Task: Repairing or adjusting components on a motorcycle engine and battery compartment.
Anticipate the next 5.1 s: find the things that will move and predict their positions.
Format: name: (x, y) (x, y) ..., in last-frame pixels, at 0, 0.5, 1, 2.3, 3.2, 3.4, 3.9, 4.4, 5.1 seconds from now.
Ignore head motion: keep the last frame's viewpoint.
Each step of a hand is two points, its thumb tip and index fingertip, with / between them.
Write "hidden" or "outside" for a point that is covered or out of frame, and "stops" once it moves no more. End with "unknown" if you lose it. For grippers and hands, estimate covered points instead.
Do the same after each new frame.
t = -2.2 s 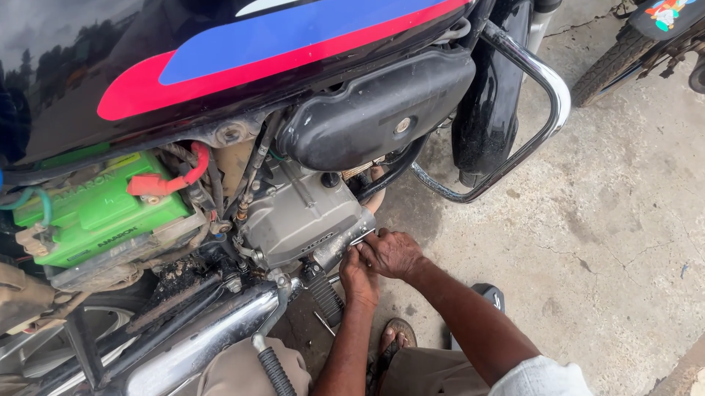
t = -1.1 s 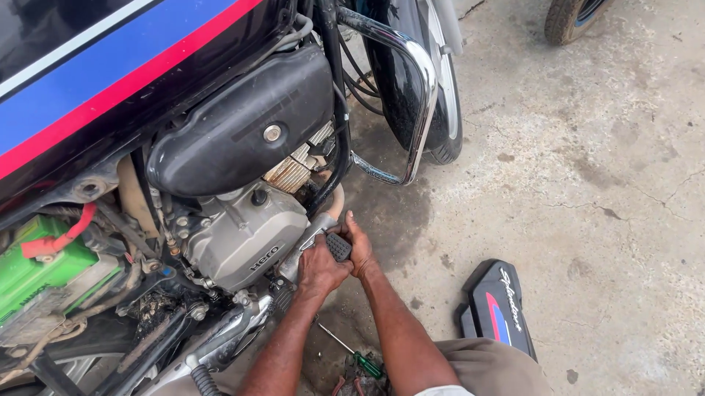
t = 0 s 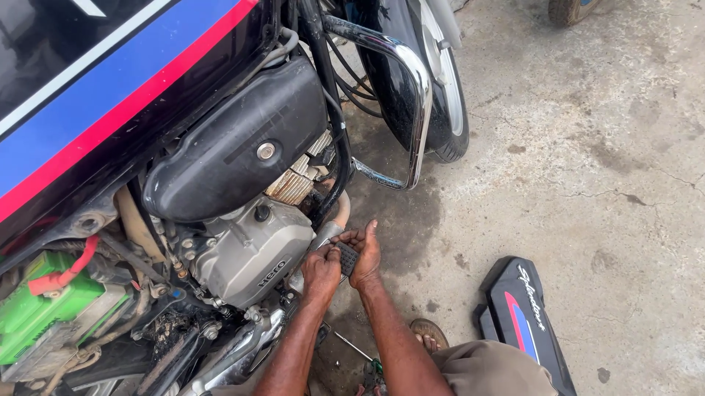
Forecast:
left hand: (335, 251)/(336, 249) (341, 258)/(335, 245) (354, 266)/(322, 246) (337, 252)/(333, 245) (332, 249)/(334, 249) (329, 250)/(333, 249) (328, 247)/(333, 254) (325, 256)/(333, 259) (320, 257)/(333, 259)
right hand: (378, 222)/(343, 239) (385, 220)/(356, 239) (369, 218)/(333, 234) (328, 271)/(350, 253) (341, 232)/(345, 247) (347, 235)/(344, 250) (337, 238)/(339, 245) (331, 235)/(334, 239) (329, 234)/(334, 244)

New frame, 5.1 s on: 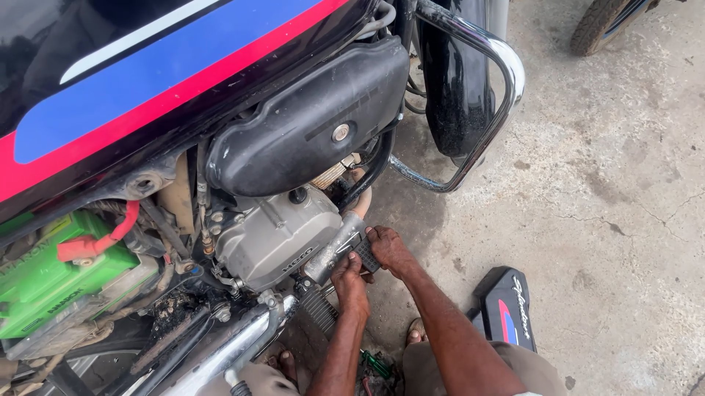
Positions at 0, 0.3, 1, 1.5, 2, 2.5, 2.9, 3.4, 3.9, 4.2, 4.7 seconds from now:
black rubber brake pedal pad: (368, 255) (369, 252) (371, 258) (370, 245) (366, 249) (371, 236) (373, 245) (374, 255) (372, 256) (375, 259) (376, 262)
left hand: (353, 250)/(366, 254) (353, 248)/(367, 248) (351, 251)/(364, 251) (352, 245)/(366, 246) (380, 269)/(361, 242) (358, 261)/(346, 245) (375, 248)/(375, 229) (361, 264)/(370, 239) (356, 259)/(360, 247) (358, 264)/(365, 244) (363, 258)/(365, 245)
right hand: (367, 226)/(366, 238) (368, 226)/(370, 232) (368, 232)/(366, 245) (386, 223)/(372, 243) (377, 229)/(364, 239) (366, 256)/(389, 232) (368, 265)/(379, 241) (365, 276)/(381, 265) (364, 272)/(387, 256) (365, 279)/(385, 264) (368, 270)/(386, 267)

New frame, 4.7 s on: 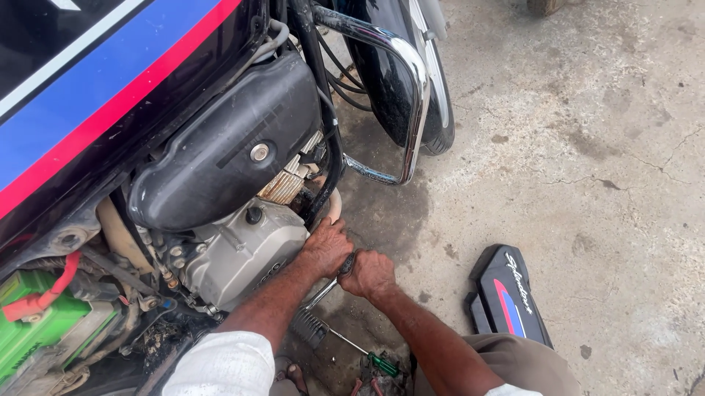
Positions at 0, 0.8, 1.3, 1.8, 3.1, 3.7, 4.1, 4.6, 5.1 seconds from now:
black rubber brake pedal pad: (347, 265) (343, 267) (344, 265) (336, 265) (322, 267) (324, 273) (302, 253) stops
left hand: (333, 263)/(335, 250) (325, 268)/(335, 255) (327, 271)/(334, 258) (310, 266)/(330, 238) (337, 295)/(306, 276) (341, 285)/(316, 264) (330, 288)/(299, 269) outside outside
right hand: (339, 275)/(359, 268) (338, 273)/(355, 263) (337, 269)/(353, 265) (328, 286)/(355, 258) (347, 270)/(321, 232) (351, 277)/(332, 257) (349, 266)/(350, 230) (354, 353)/(349, 335) (317, 378)/(306, 355)

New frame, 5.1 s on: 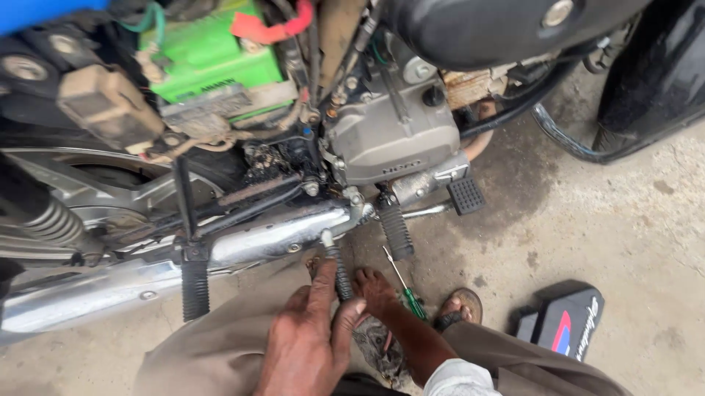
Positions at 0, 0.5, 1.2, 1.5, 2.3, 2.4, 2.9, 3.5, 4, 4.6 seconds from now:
clutch cable with rusty adjuster: (355, 57) (355, 57) (355, 57) (355, 57) (260, 95) (258, 96) (250, 85) (269, 88) (262, 87) (260, 83)
left hand: (356, 306)/(330, 256) (312, 277)/(276, 231) (290, 218)/(265, 192) (335, 238)/(304, 208) (314, 165)/(313, 150) (323, 169)/(321, 144) (318, 166)/(317, 138) (319, 166)/(319, 140) (297, 180)/(297, 171) (310, 168)/(313, 162)
right hand: (361, 308)/(359, 284) (440, 285)/(436, 281) outside (572, 346)/(569, 343) (322, 134)/(332, 128) (312, 125)/(325, 123) (304, 111)/(316, 121) (307, 116)/(317, 126) (307, 124)/(321, 122) (303, 140)/(322, 134)

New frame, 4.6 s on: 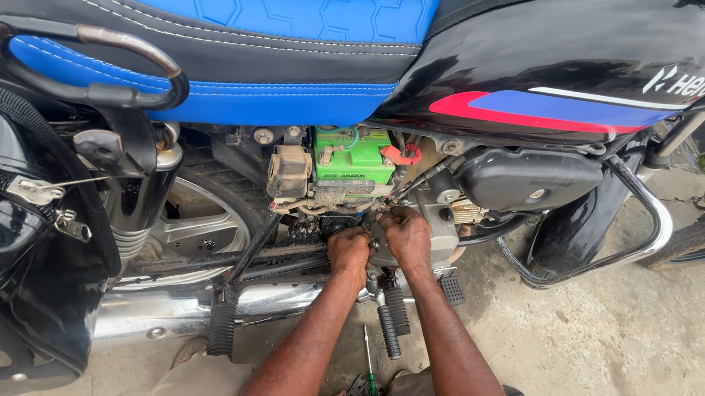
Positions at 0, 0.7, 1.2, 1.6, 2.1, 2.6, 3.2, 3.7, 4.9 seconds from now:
clutch cable with rusty adjuster: (414, 185) (409, 191) (414, 189) (418, 187) (424, 192) (407, 195) (401, 189) (399, 198) (398, 194)
left hand: (369, 235)/(368, 231) (374, 225)/(373, 221) (377, 227)/(372, 232) (373, 229)/(366, 235) (380, 229)/(371, 237) (363, 241)/(359, 235) (355, 251)/(351, 238) (354, 251)/(351, 232) (357, 252)/(355, 233)
right hand: (379, 215)/(388, 214) (391, 199)/(395, 207) (390, 201)/(394, 212) (428, 181)/(417, 182) (432, 184)/(419, 195) (404, 194)/(404, 194) (367, 220)/(377, 219) (363, 224)/(362, 231) (360, 219)/(359, 224)

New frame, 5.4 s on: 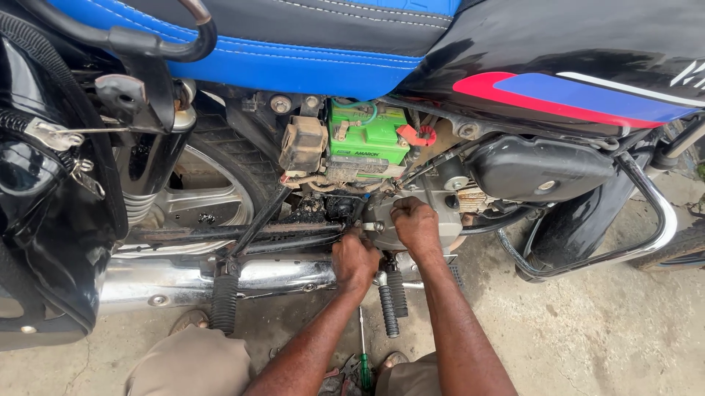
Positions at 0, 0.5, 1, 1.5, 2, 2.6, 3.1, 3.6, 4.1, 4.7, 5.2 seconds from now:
clutch cable with rusty adjuster: (411, 179) (425, 180) (424, 179) (429, 172) (424, 173) (429, 188) (436, 186) (442, 185) (430, 199) stops
left hand: (368, 242)/(362, 233) (385, 213)/(381, 214) (384, 214)/(384, 211) (393, 207)/(393, 200) (401, 211)/(398, 201) (402, 236)/(400, 220) (394, 236)/(392, 245) (390, 242)/(384, 245) (386, 240)/(383, 247) (389, 237)/(385, 242) (380, 262)/(378, 265)
right hand: (393, 211)/(393, 207) (409, 187)/(407, 194) (422, 174)/(420, 182) (434, 165)/(429, 172) (434, 156)/(425, 165) (431, 185)/(425, 203) (429, 187)/(416, 201) (433, 189)/(420, 202) (435, 203)/(419, 213) (429, 199)/(412, 211) (496, 339)/(492, 332)

